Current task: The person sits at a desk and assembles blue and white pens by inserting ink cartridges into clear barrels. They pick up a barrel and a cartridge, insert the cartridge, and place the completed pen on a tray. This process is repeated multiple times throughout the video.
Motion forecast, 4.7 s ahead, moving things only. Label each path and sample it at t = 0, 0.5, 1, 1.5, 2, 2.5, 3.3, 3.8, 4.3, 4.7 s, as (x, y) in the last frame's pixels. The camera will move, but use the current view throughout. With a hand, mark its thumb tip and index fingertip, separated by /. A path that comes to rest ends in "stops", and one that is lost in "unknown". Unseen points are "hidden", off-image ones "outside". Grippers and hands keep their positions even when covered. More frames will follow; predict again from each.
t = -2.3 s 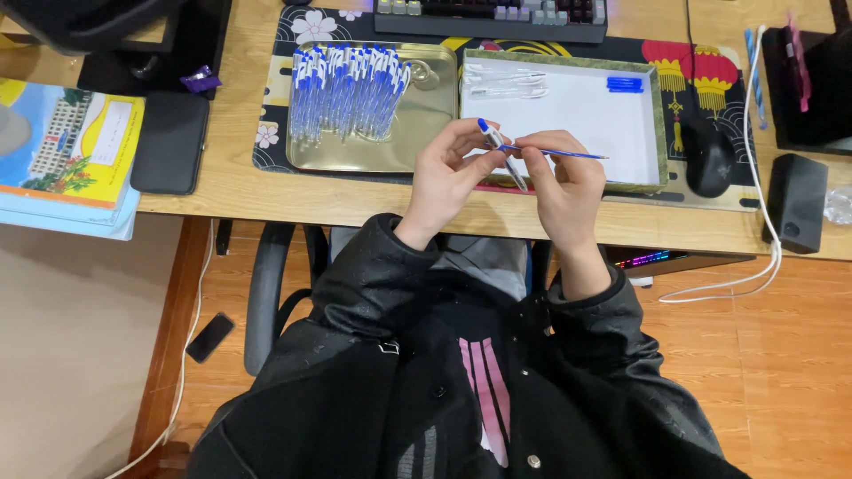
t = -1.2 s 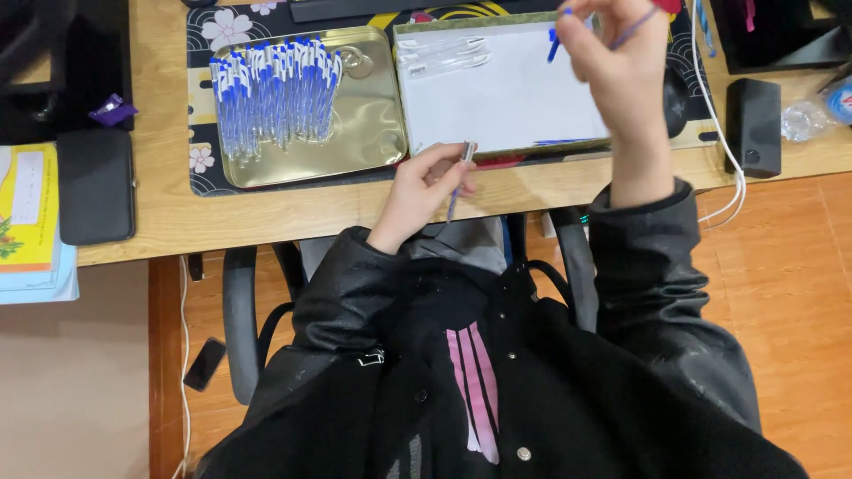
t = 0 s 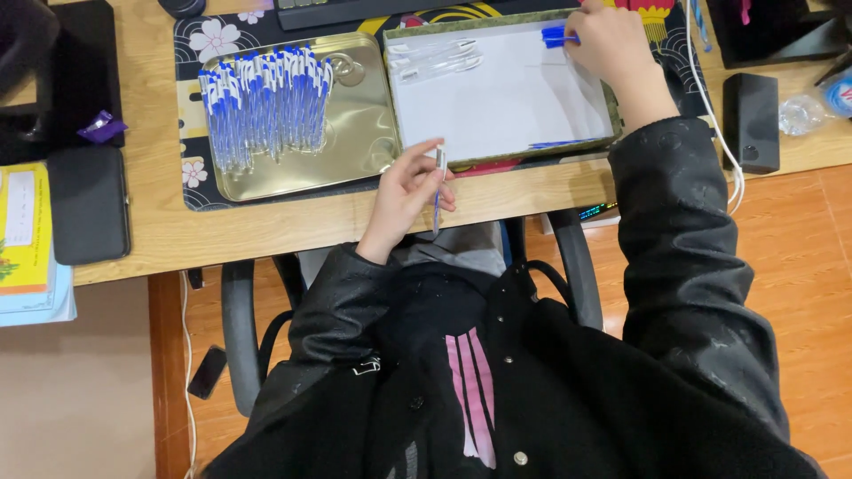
blue ink refill: (572, 39) (475, 219) (507, 145) (556, 32) (460, 58) (451, 12) (416, 128) (411, 134) (439, 134) (561, 96)
clear pen barrel with white clip: (438, 188) (417, 168) (414, 116) (494, 5) (434, 71) (439, 77) stops
blue ink refill: hidden hidden (408, 156) (394, 123) (397, 124) (399, 118) (413, 131) (411, 126) (403, 149) (536, 121)
left hand: (441, 173)/(440, 141) (400, 154)/(400, 143) (404, 159)/(411, 147) (407, 165)/(415, 151) (410, 164)/(415, 153) (412, 162)/(418, 153) (416, 169)/(423, 157) (416, 169)/(424, 157) (418, 170)/(422, 156) (417, 172)/(430, 163)
right hand: (564, 35)/(574, 31) (442, 199)/(425, 181) (403, 134)/(400, 127) outside (458, 75)/(468, 67) (423, 38)/(431, 58) (424, 159)/(420, 155) (417, 164)/(423, 158) (413, 152)/(397, 141) (551, 121)/(551, 115)

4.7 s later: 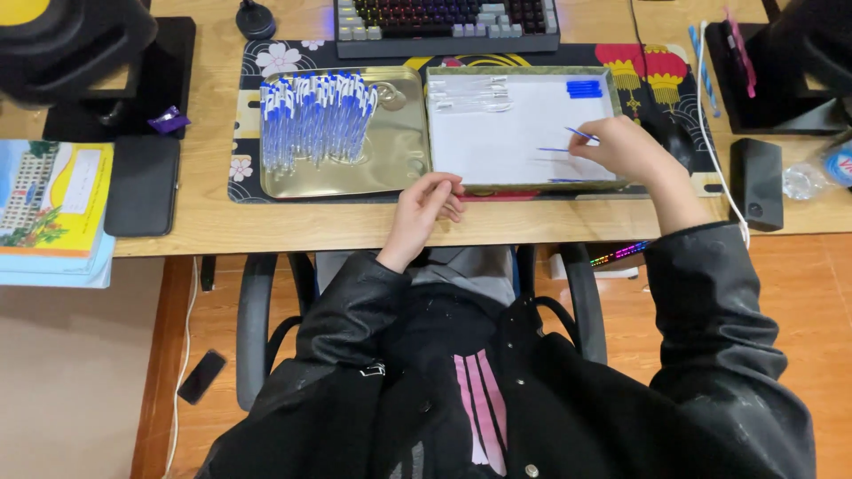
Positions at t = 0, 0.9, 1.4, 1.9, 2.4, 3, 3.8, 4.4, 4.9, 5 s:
blue ink refill: (582, 134) (597, 155) (599, 157) (591, 131) (561, 141) (531, 177) (531, 202) (501, 217) (495, 217) (499, 209)
blue ink refill: (559, 150) (575, 178) stops
clear pen barrel with white clip: hidden hidden hidden (369, 116) (375, 118) (496, 193) (454, 184) (461, 199) (452, 189) (456, 190)
blue pen plunger: hidden hidden hidden hidden hidden (520, 175) (468, 159) (449, 163) (436, 159) (444, 162)
left hand: (446, 185)/(459, 179) (454, 187)/(465, 186) (389, 151)/(404, 149) (384, 154)/(381, 151) (370, 154)/(369, 142) (475, 214)/(489, 191) (446, 181)/(456, 170) (460, 186)/(460, 171) (450, 185)/(442, 168) (453, 188)/(446, 171)
right hand: (571, 155)/(571, 150) (588, 174)/(594, 179) (582, 170)/(618, 189) (575, 136)/(568, 136) (553, 148)/(539, 162) (507, 180)/(493, 179) (511, 195)/(506, 190) (478, 205)/(473, 198) (471, 201)/(467, 195) (476, 197)/(471, 192)

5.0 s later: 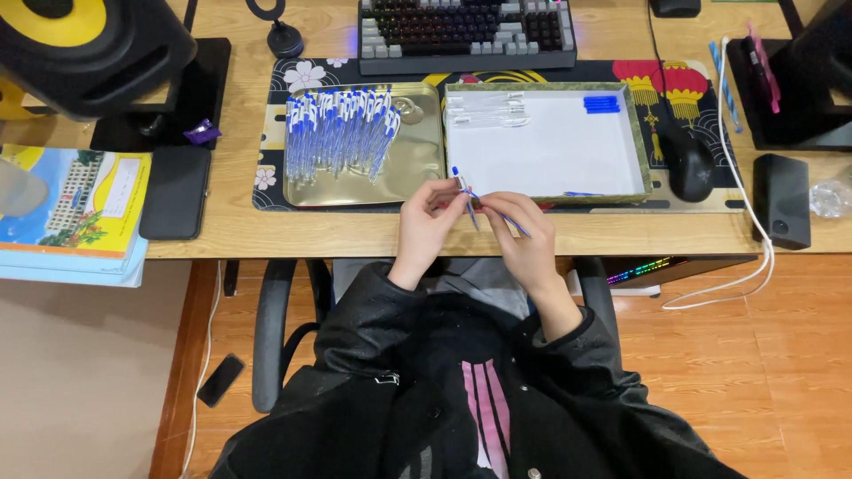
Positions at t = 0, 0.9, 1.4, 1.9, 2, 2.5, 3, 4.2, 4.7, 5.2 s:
blue ink refill: (507, 218) (512, 218) (532, 203) (537, 207) (540, 205) (600, 184) (664, 110) (610, 85) (529, 188) (514, 169)
clear pen barrel with white clip: (467, 200) (478, 209) (464, 221) (477, 221) (478, 221) (485, 224) (443, 209) (448, 188) (447, 220) (470, 186)
blue pen plunger: (455, 172) (469, 182) (469, 185) (505, 206) (506, 206) (545, 189) (625, 119) (597, 109) stops
left hand: (464, 197)/(457, 181) (477, 208)/(471, 184) (477, 216)/(471, 195) (490, 228)/(485, 204) (491, 228)/(486, 207) (490, 229)/(492, 218) (448, 199)/(453, 198) (445, 196)/(453, 177) (441, 199)/(435, 174) (428, 188)/(431, 182)
right hand: (485, 206)/(480, 201) (487, 206)/(482, 201) (532, 194)/(507, 201) (504, 210)/(501, 199) (505, 209)/(504, 199) (562, 181)/(554, 175) (635, 101)/(629, 99) (604, 91)/(602, 88) (508, 192)/(497, 187) (491, 196)/(485, 180)

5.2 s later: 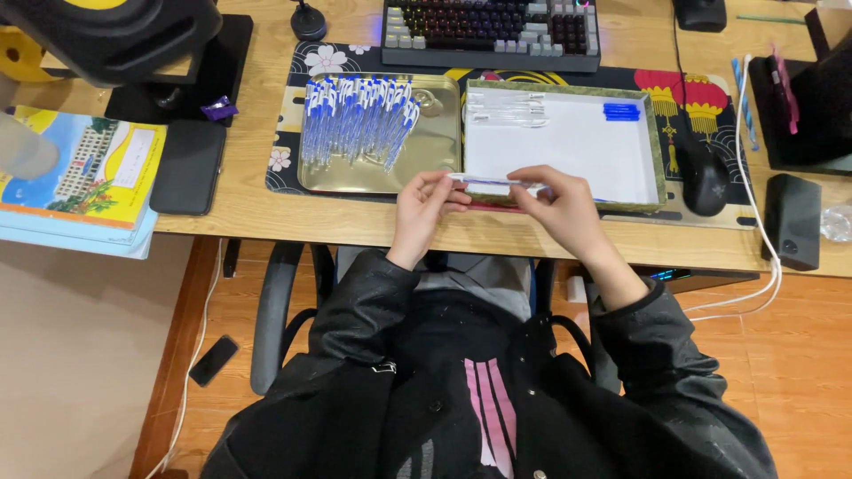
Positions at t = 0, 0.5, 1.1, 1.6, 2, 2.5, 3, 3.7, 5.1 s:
blue ink refill: (538, 167) (524, 145) (572, 63) (512, 86) (506, 103) (540, 83) (480, 148) (488, 160) (616, 177)
clear pen barrel with white clip: (495, 181) (482, 142) (521, 53) (500, 92) (508, 97) stops
blue ink refill: hidden (470, 181) (472, 159) (473, 152) (474, 153) (478, 150) (480, 158) (461, 165) (604, 197)
left hand: (447, 181)/(449, 176) (467, 197)/(470, 185) (465, 195)/(470, 185) (466, 192)/(472, 182) (466, 188)/(471, 181) (467, 192)/(470, 184) (465, 194)/(468, 181) (466, 196)/(470, 185) (470, 197)/(481, 190)
right hand: (511, 194)/(507, 177) (481, 149)/(480, 140) (534, 69)/(534, 66) (518, 99)/(513, 92) (478, 124)/(475, 130) (501, 110)/(495, 117) (479, 176)/(479, 170) (472, 167)/(458, 159) (618, 202)/(613, 195)

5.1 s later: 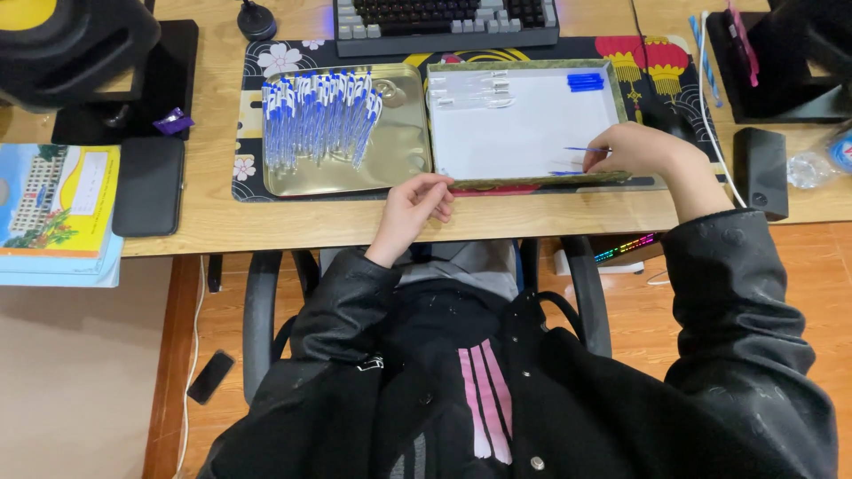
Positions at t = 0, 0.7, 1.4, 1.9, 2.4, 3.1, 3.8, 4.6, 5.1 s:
blue ink refill: (586, 150) (571, 147) (529, 178) (515, 204) (530, 209) (502, 221) (499, 223) (514, 206) (516, 200)
clear pen barrel with white clip: hidden (370, 111) (400, 121) (485, 214) (457, 198) (462, 206) (456, 200) (474, 214) (479, 211)
blue pen plunger: hidden hidden (418, 93) (502, 201) (468, 179) (447, 170) (438, 169) (460, 184) (490, 197)
left hand: (441, 187)/(452, 179) (383, 138)/(377, 133) (399, 144)/(391, 139) (477, 215)/(488, 206) (464, 197)/(461, 190) (458, 192)/(452, 175) (451, 192)/(442, 176) (473, 206)/(464, 185) (487, 217)/(480, 194)
right hand: (590, 176)/(585, 169) (562, 163)/(563, 167) (511, 183)/(497, 171) (495, 206)/(486, 195) (512, 197)/(493, 195) (481, 207)/(471, 196) (474, 211)/(466, 200) (493, 198)/(476, 195) (487, 203)/(482, 188)

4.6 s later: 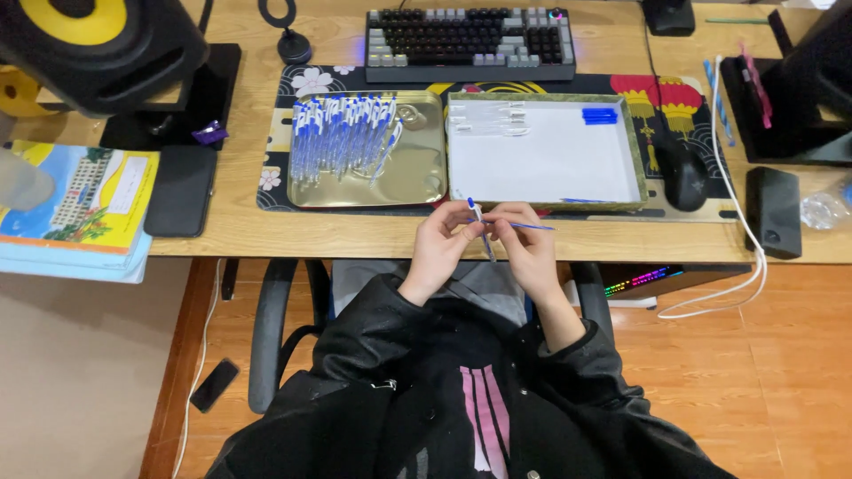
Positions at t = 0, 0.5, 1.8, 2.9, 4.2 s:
blue ink refill: (522, 225) (524, 220) (614, 106) (590, 126) (498, 135)
clear pen barrel with white clip: (483, 232) (488, 228) (455, 224) (451, 218) (471, 98)
blue pen plunger: (471, 202) (500, 214) (599, 117) hidden (590, 132)
left hand: (483, 224)/(475, 204) (496, 234)/(490, 212) (457, 215)/(462, 209) (449, 213)/(464, 199) (450, 218)/(457, 207)
right hand: (502, 216)/(486, 212) (497, 222)/(493, 207) (603, 113)/(609, 112) (575, 129)/(579, 132) (460, 132)/(459, 133)

